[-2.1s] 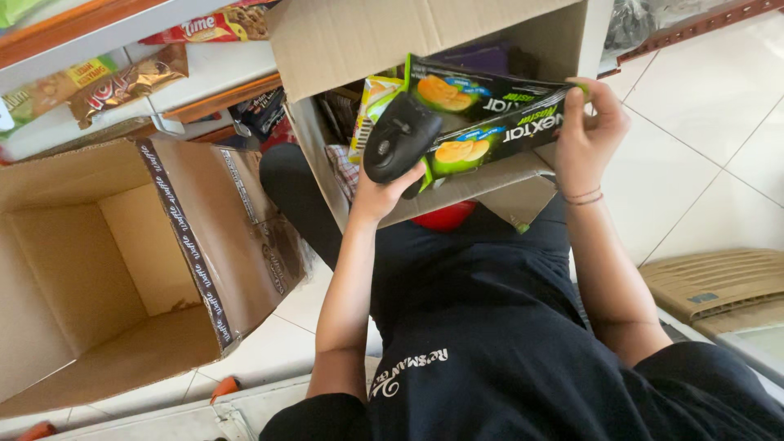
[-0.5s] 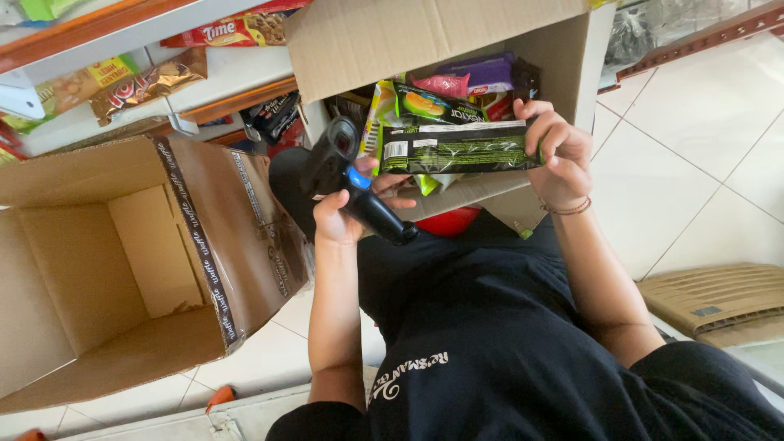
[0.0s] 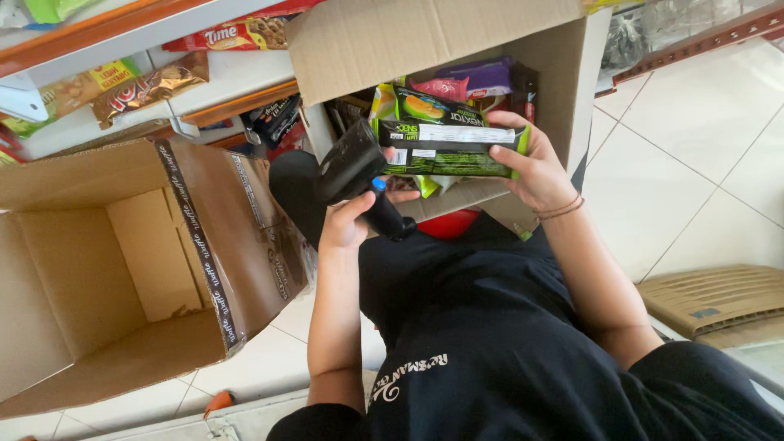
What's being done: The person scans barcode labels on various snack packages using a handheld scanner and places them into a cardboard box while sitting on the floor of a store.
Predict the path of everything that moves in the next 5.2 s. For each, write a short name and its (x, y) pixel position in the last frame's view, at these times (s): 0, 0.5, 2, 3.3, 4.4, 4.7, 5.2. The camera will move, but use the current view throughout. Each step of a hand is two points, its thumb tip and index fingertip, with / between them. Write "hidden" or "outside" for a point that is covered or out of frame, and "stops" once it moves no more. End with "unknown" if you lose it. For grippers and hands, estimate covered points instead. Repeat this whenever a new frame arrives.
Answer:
black handheld barcode scanner: (355, 169) (403, 174) (348, 158) (474, 174) outside outside outside
black and green Nextar cookie pack: (450, 148) (486, 120) (434, 134) (581, 117) outside outside outside
left hand: (373, 196)/(377, 155) (425, 197)/(413, 180) (377, 173)/(363, 115) (489, 217)/(489, 131) outside outside outside
right hand: (492, 149)/(492, 115) (531, 132)/(537, 108) (519, 155)/(521, 106) (525, 132)/(540, 113) outside outside outside

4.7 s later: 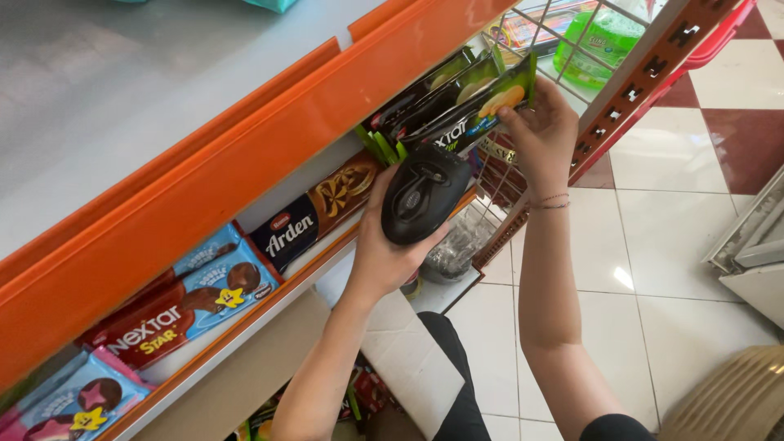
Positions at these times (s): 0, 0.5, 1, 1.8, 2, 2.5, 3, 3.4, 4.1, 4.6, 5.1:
black handheld barcode scanner: (424, 195) (422, 191) (425, 191) (376, 336) (321, 422) outside outside outside outside outside outside
left hand: (445, 227)/(412, 165) (447, 223)/(415, 161) (447, 220)/(420, 169) (386, 358)/(378, 323) (345, 435)/(330, 413) outside outside outside outside outside outside
right hand: (503, 109)/(521, 77) (493, 100)/(513, 69) (495, 102)/(508, 75) (497, 186)/(516, 166) (460, 284)/(466, 265) (388, 391)/(382, 383) outside/(310, 397) outside/(319, 386) outside (370, 433)/(354, 412) (378, 427)/(362, 407)

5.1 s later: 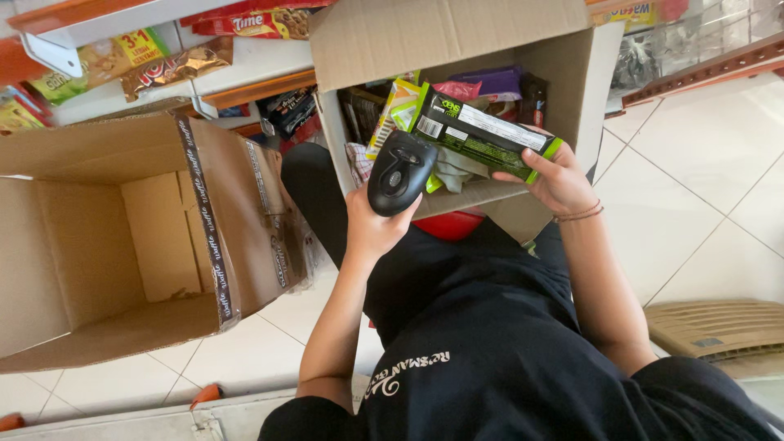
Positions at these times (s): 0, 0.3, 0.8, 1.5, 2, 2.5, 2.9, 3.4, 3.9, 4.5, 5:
black handheld barcode scanner: (401, 173) (405, 177) (444, 203) (376, 174) (438, 121) (514, 51) outside outside outside outside outside
black and green Nextar cookie pack: (485, 134) (483, 139) (449, 129) (457, 135) (544, 62) outside outside outside outside outside outside
left hand: (419, 192)/(410, 180) (425, 200)/(412, 175) (457, 233)/(442, 176) (413, 200)/(387, 149) (469, 154)/(445, 84) (535, 92)/outside (664, 15)/outside outside outside outside (653, 28)/outside
right hand: (525, 151)/(515, 127) (519, 158)/(508, 134) (456, 200)/(443, 153) (517, 135)/(517, 118) (614, 71)/(620, 51) outside outside outside outside outside outside

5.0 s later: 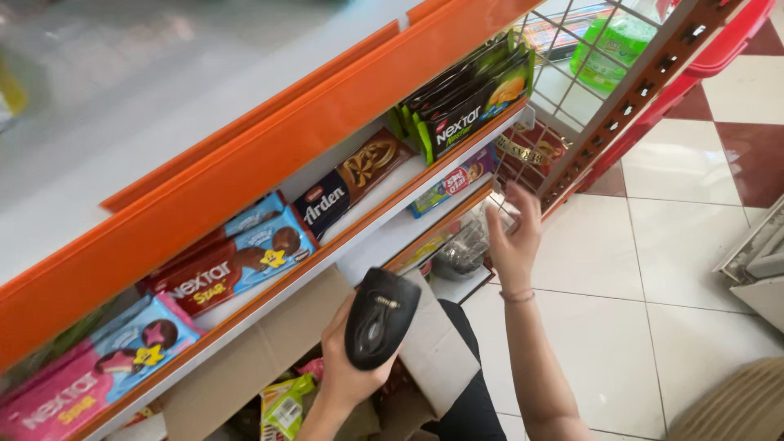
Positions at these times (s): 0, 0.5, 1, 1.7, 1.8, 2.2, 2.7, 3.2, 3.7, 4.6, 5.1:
black handheld barcode scanner: (380, 318) (324, 385) (307, 405) (327, 409) (338, 408) (347, 414) (312, 413) (338, 361) (328, 420) outside outside
olive green cloth: (366, 423) (366, 423) (340, 384) (354, 358) (358, 342) (355, 343) (376, 389) (405, 336) (377, 326) (354, 344) hidden
lime green Nabati wafer pack: (289, 412) (289, 412) (289, 412) outside outside outside outside outside outside (283, 440) (325, 392)
yellow snack pack: (273, 412) (273, 412) (272, 405) (276, 427) (283, 428) (288, 434) outside (259, 412) outside outside outside
left hand: (399, 332)/(389, 308) (336, 401)/(319, 384) (324, 415)/(307, 403) (335, 425)/(320, 410) (346, 431)/(325, 409) outside/(328, 413) (324, 431)/(301, 415) (345, 388)/(315, 353) outside/(318, 417) outside outside
right hand: (488, 208)/(507, 186) (424, 332)/(421, 319) (355, 405)/(339, 350) (392, 360)/(363, 339) (397, 349)/(368, 327) (385, 343)/(363, 324) (392, 381)/(383, 362) (419, 334)/(418, 309) (391, 330)/(385, 307) (352, 367)/(335, 355) outside/(289, 432)

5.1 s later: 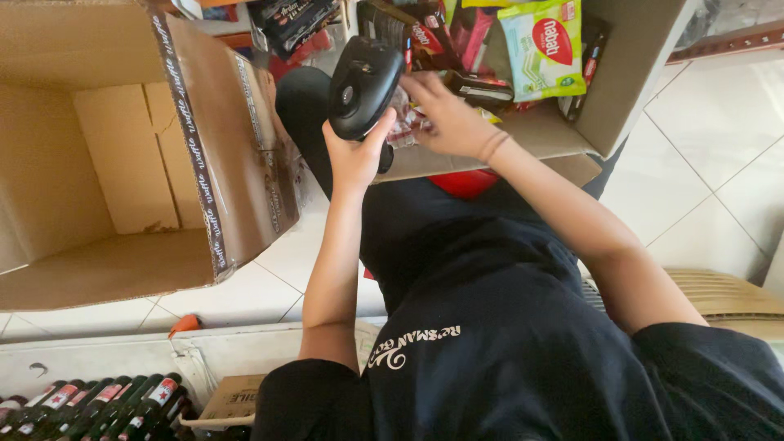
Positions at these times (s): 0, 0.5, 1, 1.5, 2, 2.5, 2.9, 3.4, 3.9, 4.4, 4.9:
black handheld barcode scanner: (364, 88) (350, 96) (316, 107) (332, 114) (377, 118) (392, 126) (442, 168) (435, 197) (362, 184) (412, 190) (408, 190)
red and white checkered cloth: (409, 119) (418, 104) (479, 63) (442, 47) stops
blue and green Dilan waffle pack: hidden hidden (382, 98) (383, 103) (406, 104) (449, 105) (460, 95) (418, 110) (418, 99) stops
left hand: (391, 114)/(384, 104) (382, 121)/(376, 112) (353, 129)/(340, 105) (367, 135)/(358, 124) (400, 143)/(386, 124) (415, 165)/(411, 118) (454, 199)/(442, 128) (435, 227)/(438, 182) (387, 208)/(372, 192) (429, 218)/(417, 203) (426, 218)/(407, 184)
right hand: (420, 133)/(406, 82) (446, 95)/(430, 88) (549, 58)/(537, 24) (386, 121)/(398, 109) (398, 116)/(403, 101) (482, 109)/(470, 97) (465, 107)/(463, 87) (469, 102)/(427, 91) (480, 90)/(427, 63) (478, 88)/(425, 65) (495, 104)/(432, 82)

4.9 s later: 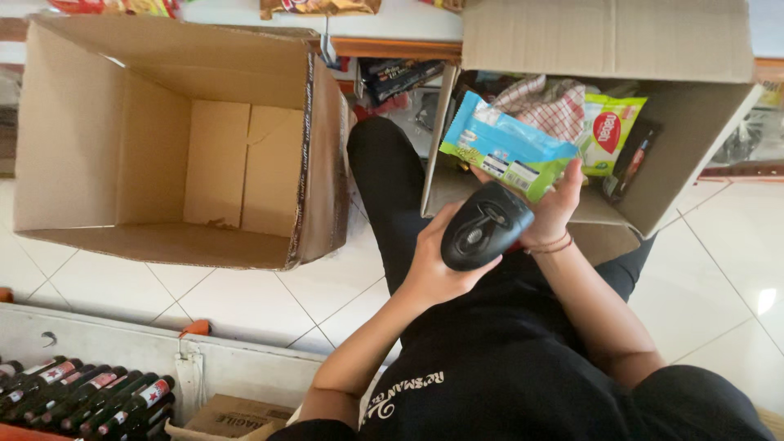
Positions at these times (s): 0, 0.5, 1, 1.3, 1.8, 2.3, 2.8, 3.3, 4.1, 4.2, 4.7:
black handheld barcode scanner: (485, 225) (441, 181) (390, 152) (363, 86) outside outside outside outside outside outside (518, 165)
blue and green Dilan waffle pack: (508, 147) (460, 127) (449, 114) (432, 12) outside outside outside outside outside outside hidden
left hand: (496, 253)/(486, 220) (463, 222)/(447, 177) (421, 188)/(395, 128) (405, 122)/(353, 46) outside outside outside outside outside (397, 30)/outside (521, 187)/(516, 154)
right hand: (573, 168)/(515, 140) (484, 187)/(471, 147) (508, 94)/(491, 100) (474, 50)/outside outside outside outside outside outside outside (536, 142)/(558, 96)

